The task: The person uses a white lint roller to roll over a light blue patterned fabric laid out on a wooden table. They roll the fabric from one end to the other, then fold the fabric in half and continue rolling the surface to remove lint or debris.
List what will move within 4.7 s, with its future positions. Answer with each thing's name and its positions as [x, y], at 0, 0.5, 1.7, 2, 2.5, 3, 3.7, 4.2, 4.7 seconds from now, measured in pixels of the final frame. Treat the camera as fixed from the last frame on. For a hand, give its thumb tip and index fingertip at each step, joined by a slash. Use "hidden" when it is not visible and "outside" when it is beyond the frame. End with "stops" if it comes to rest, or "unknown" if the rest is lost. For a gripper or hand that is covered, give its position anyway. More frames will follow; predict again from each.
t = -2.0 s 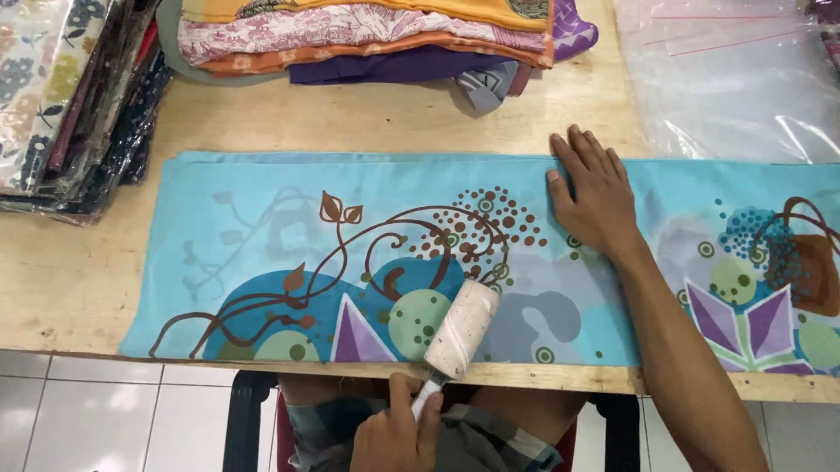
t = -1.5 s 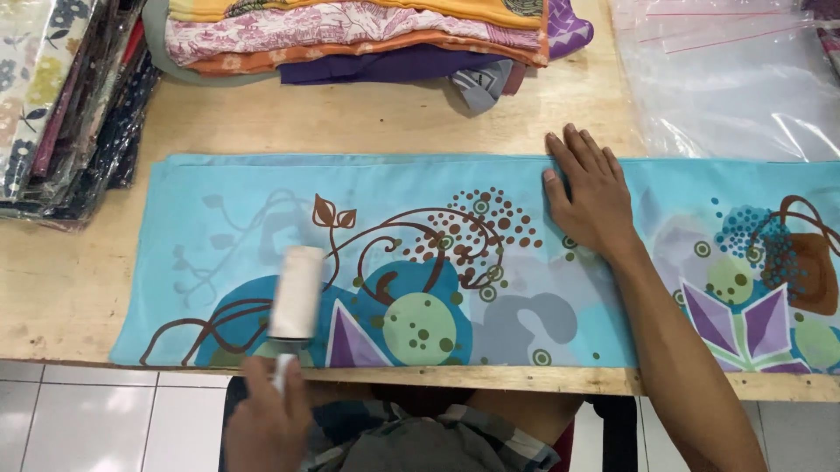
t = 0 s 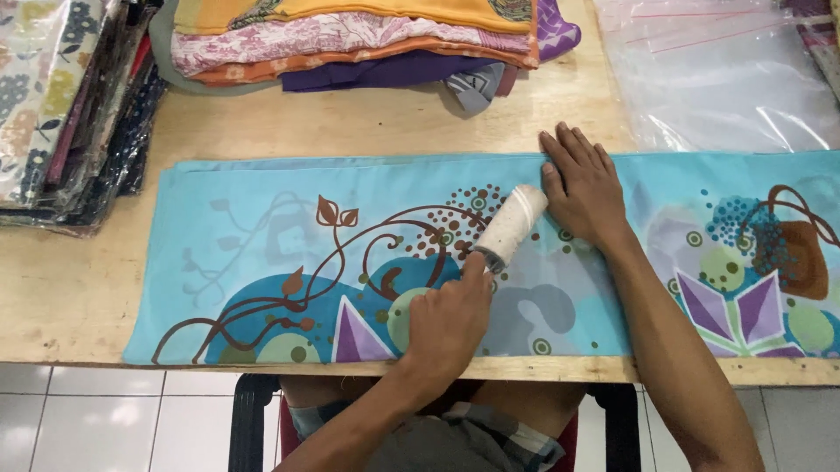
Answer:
white lint roller: [505, 233] [435, 206] [382, 229] [392, 244] [202, 218] [197, 238] [164, 262] [200, 278] [437, 312]
left hand: [493, 280]/[477, 275] [428, 257]/[417, 258] [363, 290]/[349, 279] [376, 298]/[363, 297] [208, 266]/[192, 270] [212, 294]/[186, 297] [179, 312]/[153, 319] [223, 337]/[203, 348] [424, 370]/[406, 366]

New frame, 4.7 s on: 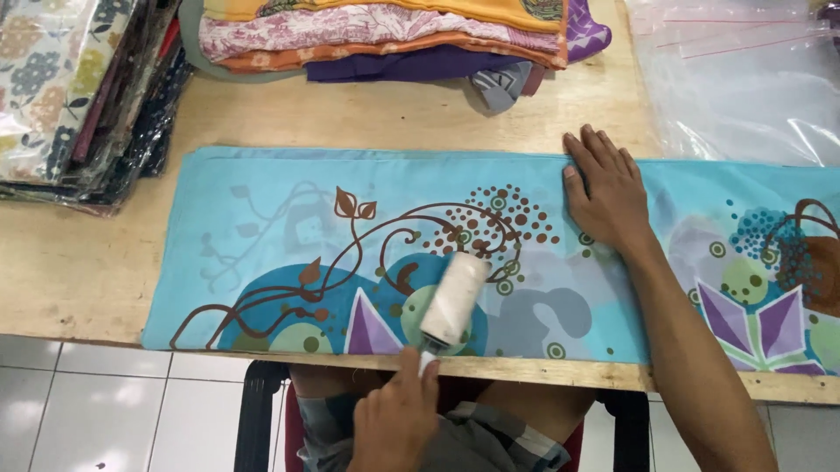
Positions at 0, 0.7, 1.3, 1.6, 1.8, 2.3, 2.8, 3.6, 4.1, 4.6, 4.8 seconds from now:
white lint roller: [450, 309] [159, 312] [539, 348] [514, 328] [445, 310] [173, 316] [279, 263] [399, 214] [156, 225] [415, 268] [407, 271]
left hand: [435, 367]/[416, 362] [179, 360]/[155, 380] [503, 398]/[483, 379] [490, 382]/[475, 378] [430, 366]/[418, 370] [185, 361]/[170, 380] [289, 329]/[280, 339] [393, 269]/[372, 254] [164, 269]/[145, 275] [391, 323]/[379, 322] [390, 324]/[373, 319]

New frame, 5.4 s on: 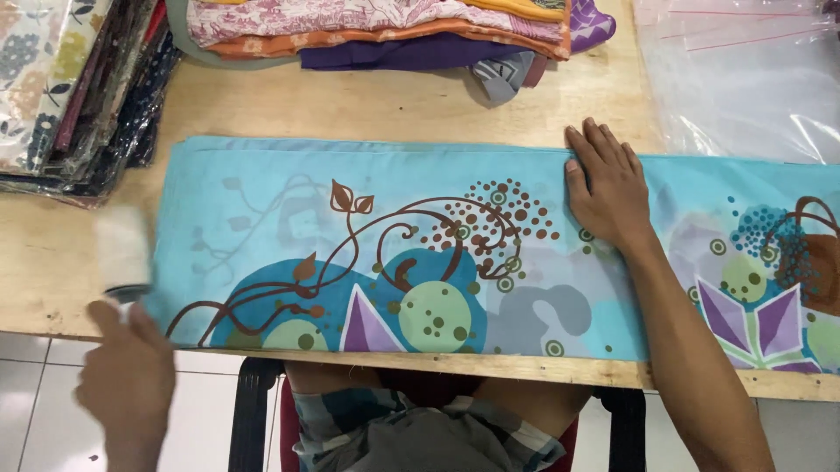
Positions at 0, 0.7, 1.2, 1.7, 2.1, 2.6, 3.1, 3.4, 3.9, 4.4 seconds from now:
white lint roller: [125, 262] [377, 311] [136, 315] [129, 214] [466, 92] [459, 94] stops
light blue patterned fabric: [554, 254] [554, 254] [554, 254] [554, 254] [554, 254] [554, 254] [554, 254] [554, 254] [554, 254] [520, 250]
left hand: [138, 312]/[113, 323] [362, 372]/[348, 372] [151, 368]/[129, 384] [147, 289]/[140, 293] [417, 122]/[411, 104] [492, 186]/[503, 151] [387, 230]/[396, 185] [201, 198]/[192, 161] [596, 221]/[610, 195] outside
right hand: [573, 163]/[569, 128] [571, 163]/[569, 129] [572, 162]/[568, 128] [570, 162]/[568, 128] [568, 161]/[568, 130] [589, 163]/[590, 124] [546, 255]/[550, 207] [554, 253]/[558, 204] outside outside

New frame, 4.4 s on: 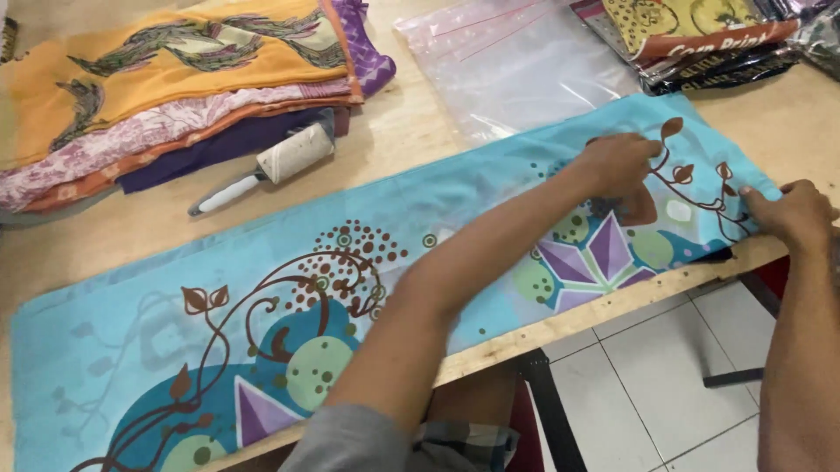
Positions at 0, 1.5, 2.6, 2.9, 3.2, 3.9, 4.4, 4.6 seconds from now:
light blue patterned fabric: [413, 269] [424, 261] [279, 309] [282, 316] [279, 315] [278, 317] [250, 330] [250, 330]
right hand: [745, 185]/[787, 193] [671, 167]/[699, 171] outside outside outside outside [302, 277]/[298, 242] [336, 255]/[343, 213]

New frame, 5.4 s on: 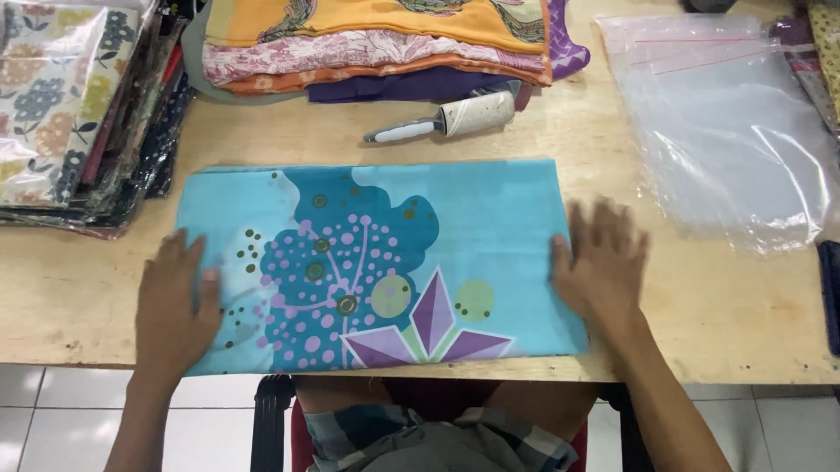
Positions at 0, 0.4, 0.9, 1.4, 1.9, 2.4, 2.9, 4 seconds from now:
light blue patterned fabric: [378, 264] [375, 265] [379, 261] [440, 98] [421, 264] stops
left hand: [214, 275]/[205, 237] [202, 313]/[158, 319] [152, 269]/[157, 262] [90, 45]/[99, 45] [224, 322]/[219, 328] [399, 289]/[396, 244] [328, 226]/[307, 193] [369, 265]/[351, 216]
right hand: [551, 238]/[570, 201] [558, 288]/[587, 299] [611, 260]/[621, 256] [812, 48]/[797, 48] [641, 315]/[639, 302] [494, 301]/[496, 253] [511, 251]/[531, 210] [531, 293]/[527, 247]

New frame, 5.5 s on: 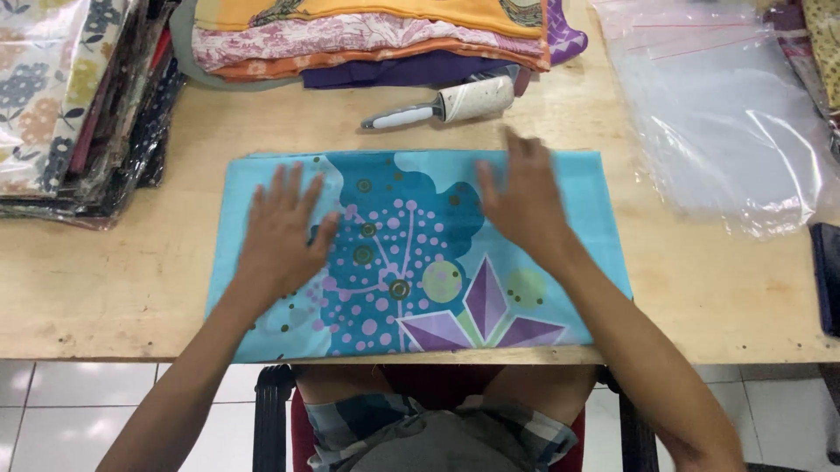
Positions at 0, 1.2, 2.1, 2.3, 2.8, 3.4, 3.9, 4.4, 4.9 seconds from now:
white lint roller: [449, 105] [418, 317] [574, 296] [444, 325] [582, 306] [461, 263] [551, 240] [574, 221] [478, 199]
left hand: [334, 212]/[316, 175] [379, 299]/[366, 237] [397, 307]/[377, 238] [417, 320]/[407, 249] [416, 320]/[404, 248] [427, 259]/[416, 206] [427, 254]/[411, 200] [424, 247]/[410, 202] [405, 212]/[389, 167]
right hand: [482, 166]/[503, 130] [428, 373]/[440, 376] [573, 358]/[581, 358] [457, 382]/[470, 397] [582, 357]/[588, 381] [475, 315]/[490, 330] [550, 283]/[565, 308] [568, 269]/[573, 291] [481, 236]/[503, 254]

